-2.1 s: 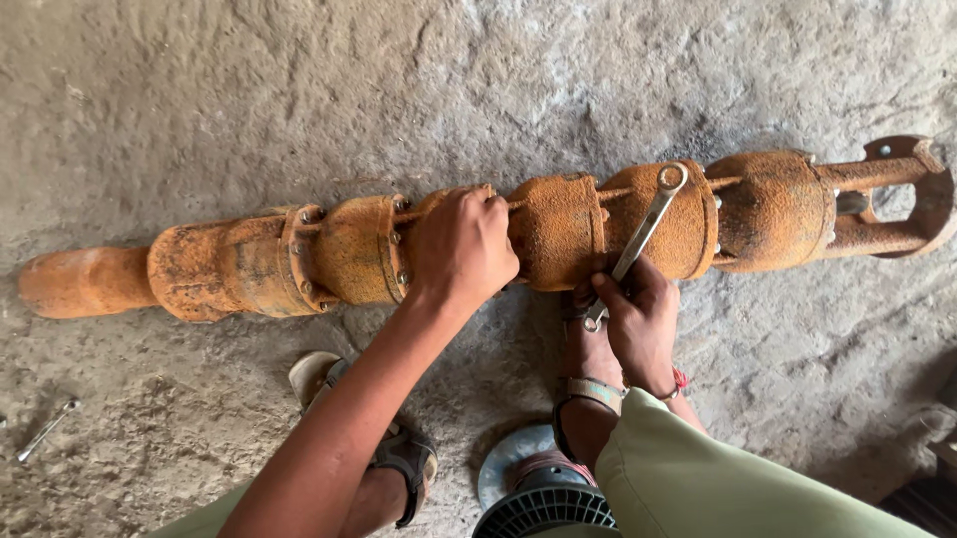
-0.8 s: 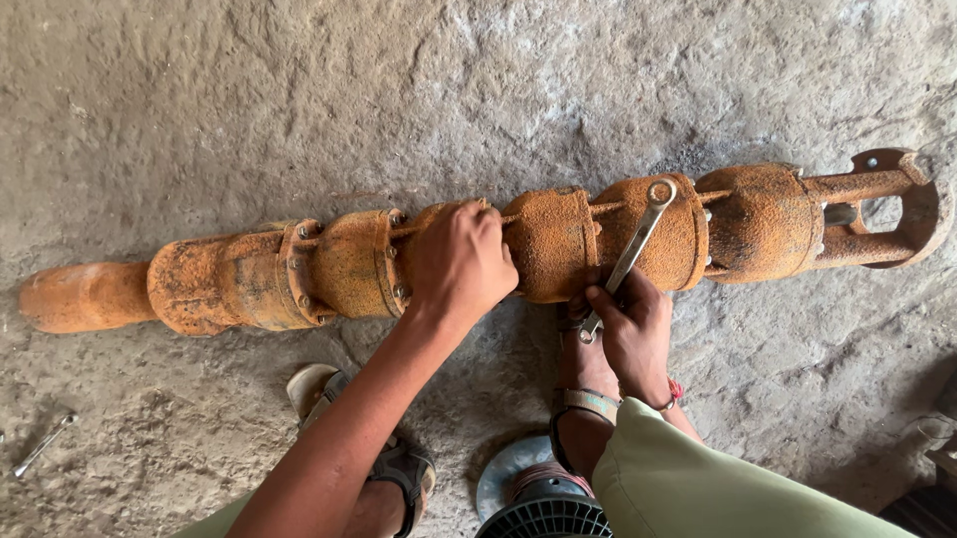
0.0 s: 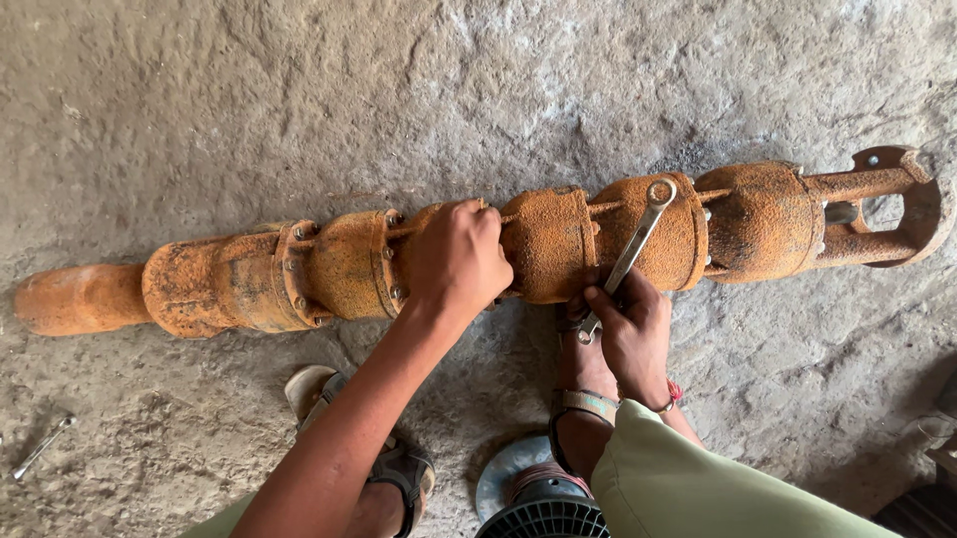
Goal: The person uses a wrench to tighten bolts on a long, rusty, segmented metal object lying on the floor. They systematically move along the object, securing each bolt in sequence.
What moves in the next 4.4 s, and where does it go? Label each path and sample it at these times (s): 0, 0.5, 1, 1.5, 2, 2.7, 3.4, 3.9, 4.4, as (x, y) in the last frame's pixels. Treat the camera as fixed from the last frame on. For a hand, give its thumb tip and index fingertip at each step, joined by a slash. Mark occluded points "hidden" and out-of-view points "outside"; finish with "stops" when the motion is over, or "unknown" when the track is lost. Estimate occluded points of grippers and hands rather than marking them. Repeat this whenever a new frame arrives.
silver offset ring wrench: (628, 260) (626, 262) (623, 261) (622, 263) (623, 263) (626, 262) (644, 251) (680, 217) hidden
handful of small metal nuts: hidden hidden hidden hidden (490, 237) (481, 209) (399, 212) (115, 437) hidden
left hand: (476, 237)/(479, 230) (476, 246)/(475, 242) (467, 253)/(473, 247) (463, 243)/(481, 236) (477, 246)/(479, 227) (509, 218)/(488, 239) (406, 186)/(408, 200) (129, 403)/(138, 426) (333, 359)/(333, 374)
right hand: (592, 292)/(589, 282) (592, 294)/(586, 283) (590, 292)/(585, 283) (588, 294)/(585, 284) (589, 294)/(585, 284) (592, 295)/(588, 285) (610, 285)/(608, 272) (646, 220)/(691, 189) (618, 138)/(629, 104)

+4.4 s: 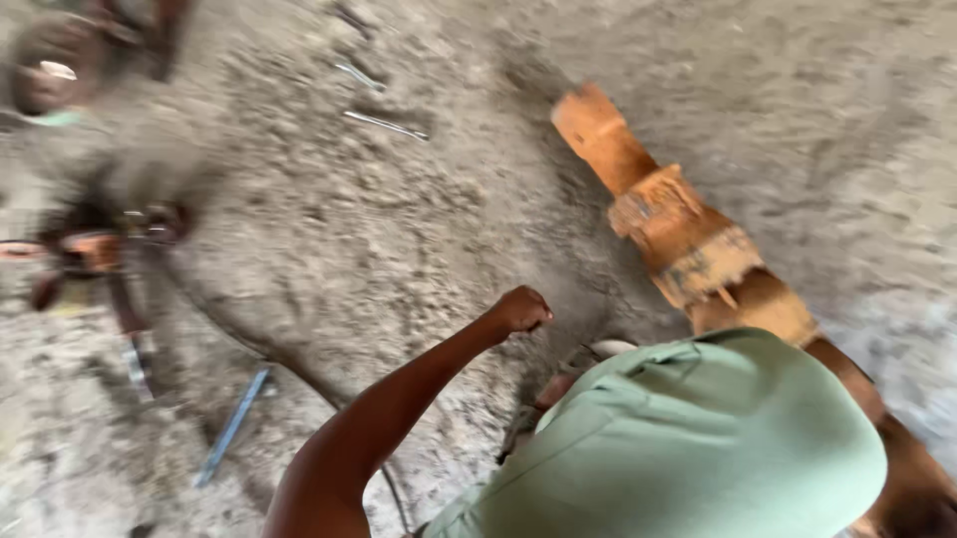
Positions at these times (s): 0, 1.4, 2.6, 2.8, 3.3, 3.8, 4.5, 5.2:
long rusty segmented pump body: (808, 359) (808, 359) (808, 359) (808, 359) (820, 403) (838, 421) (784, 444) (799, 449)
silver offset ring wrench: hidden outside outside outside (941, 514) (931, 512) outside outside
left hand: (549, 316)/(539, 323) (581, 296)/(605, 279) (539, 117)/(568, 102) (564, 213)/(592, 182) (724, 360)/(804, 302) (726, 372)/(801, 292) (662, 392)/(723, 341) (743, 488)/(824, 414)
right hand: (907, 484)/(946, 481) outside (940, 455)/(944, 457) (932, 446)/(936, 453) (932, 502)/(945, 498) (934, 497)/outside outside outside

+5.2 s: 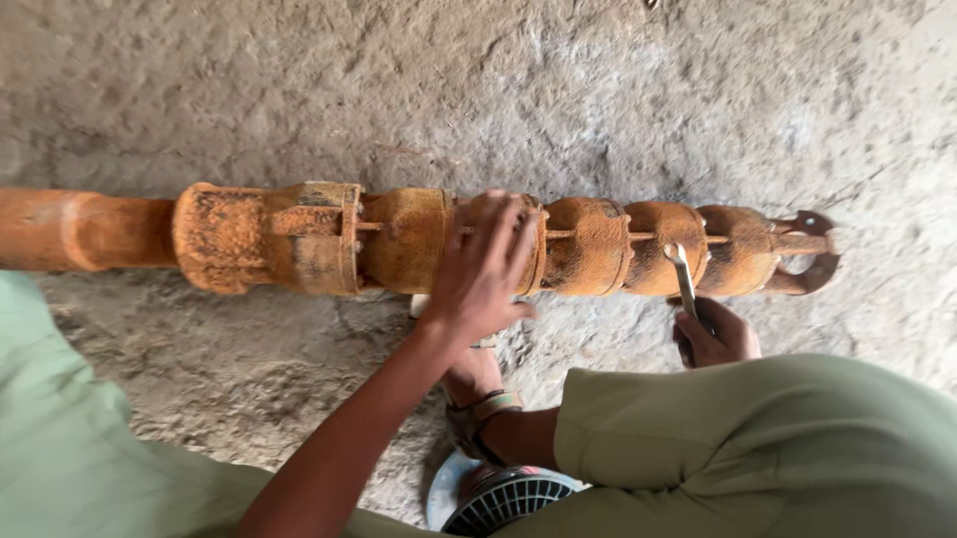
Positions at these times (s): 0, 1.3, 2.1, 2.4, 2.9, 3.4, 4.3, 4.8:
long rusty segmented pump body: (538, 245) (538, 249) (533, 253) (535, 259) (531, 260) (535, 268) (514, 233) (525, 251)
silver offset ring wrench: (688, 302) (642, 322) (525, 239) (528, 235) (536, 225) (518, 243) (495, 317) (492, 361)
left hand: (534, 312)/(526, 208) (439, 313)/(444, 188) (442, 296)/(449, 176) (446, 302)/(451, 178) (447, 300)/(456, 176) (457, 313)/(457, 193) (455, 280)/(488, 232) (437, 286)/(480, 255)
right hand: (676, 312)/(672, 318) (604, 308)/(586, 301) (511, 232)/(528, 251) (512, 226)/(524, 247) (528, 219)/(538, 238) (511, 230)/(521, 248) (496, 292)/(486, 291) (490, 321)/(504, 323)

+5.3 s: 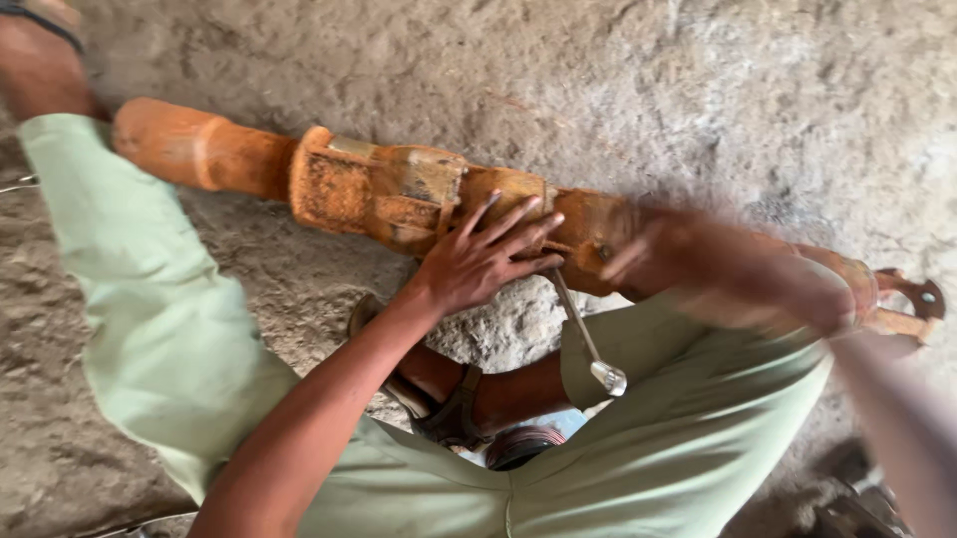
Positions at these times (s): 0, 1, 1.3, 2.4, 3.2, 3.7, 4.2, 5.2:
long rusty segmented pump body: (610, 239) (614, 238) (617, 241) (618, 233) (598, 220) (628, 223) (629, 215) (624, 230)
silver offset ring wrench: (579, 323) (579, 323) (535, 324) (609, 127) (634, 206) (556, 285) (631, 278) (626, 125)
left hand: (499, 250)/(564, 253) (530, 263)/(576, 266) (500, 238)/(572, 264) (531, 268)/(561, 168) (544, 270)/(567, 161) (532, 274)/(562, 163) (540, 274)/(569, 163) (542, 278)/(566, 166)
right hand: (608, 253)/(621, 269) (642, 269)/(615, 229) (557, 360)/(530, 343) (604, 106)/(603, 147) (610, 186)/(598, 222) (561, 309)/(563, 301) (608, 267)/(607, 261) (623, 120)/(621, 147)

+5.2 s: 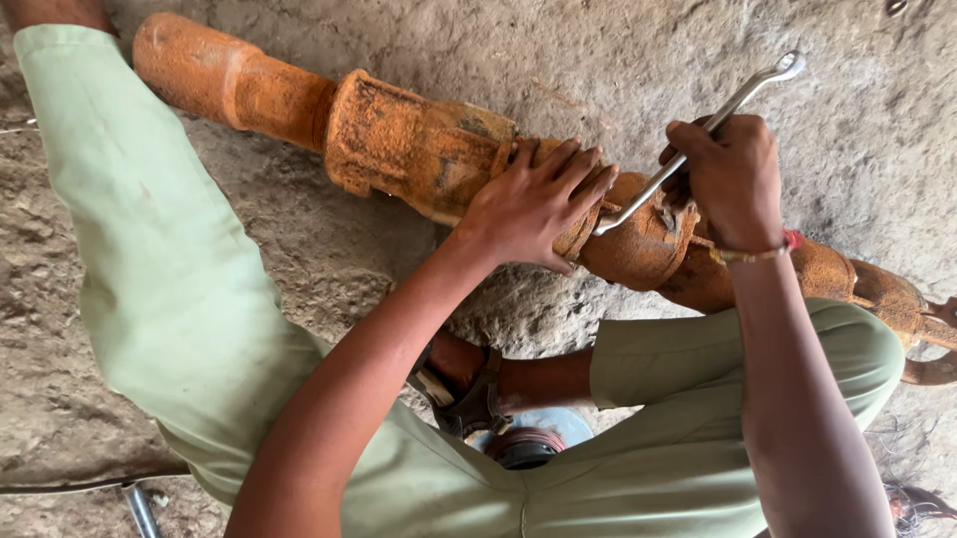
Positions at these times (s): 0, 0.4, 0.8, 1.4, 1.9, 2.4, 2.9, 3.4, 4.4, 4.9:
long rusty segmented pump body: (661, 245) (669, 237) (673, 240) (668, 236) (670, 229) (662, 245) (666, 223) (668, 240) (638, 217) (622, 196)
silver offset ring wrench: (695, 142) (595, 304) (608, 309) (580, 287) (714, 306) (671, 157) (662, 284) (570, 283) (658, 229) (695, 210)
left hand: (566, 282)/(609, 169) (566, 263)/(608, 167) (565, 265)/(610, 162) (563, 267)/(608, 166) (575, 270)/(609, 191) (600, 246)/(611, 170) (588, 258)/(612, 168) (569, 265)/(608, 163) (557, 212)/(552, 216) (561, 200)/(563, 190)
right hand: (681, 128)/(672, 157) (582, 327)/(572, 316) (598, 324)/(600, 316) (578, 306)/(580, 287) (678, 271)/(670, 268) (656, 151)/(649, 171) (644, 264)/(634, 271) (572, 295)/(594, 290) (651, 218)/(642, 238) unknown

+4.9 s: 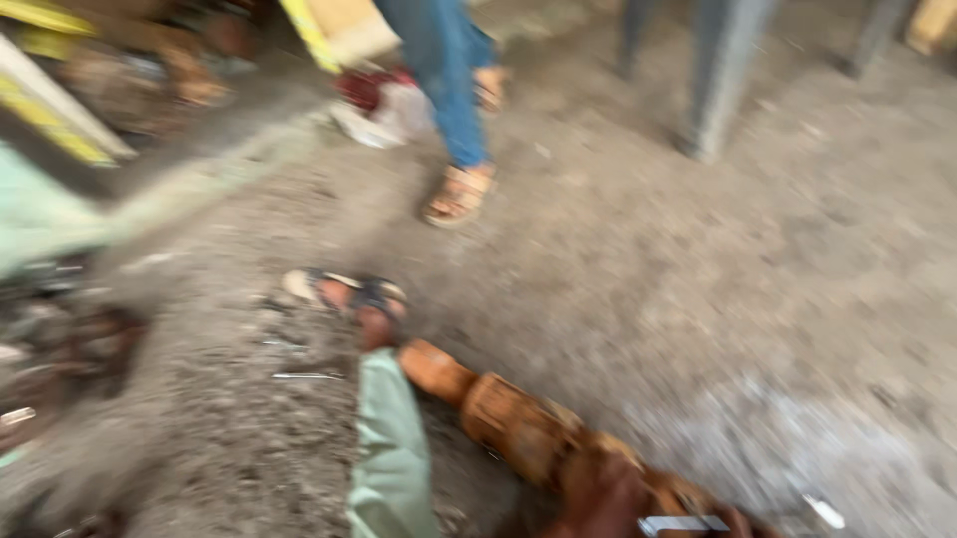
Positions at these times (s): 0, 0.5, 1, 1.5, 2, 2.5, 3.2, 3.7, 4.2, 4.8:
long rusty segmented pump body: (665, 501) (678, 512) outside stops
silver offset ring wrench: (744, 536) (778, 525) outside outside outside outside outside outside outside outside
left hand: (629, 508)/(631, 501) (638, 489)/(636, 470) (626, 516)/(633, 491) (620, 504)/(616, 506) (616, 521)/(614, 498) (618, 512)/(616, 508) (617, 508)/(612, 509) (609, 513)/(606, 512) (610, 513)/(607, 500) (609, 515)/(608, 498)

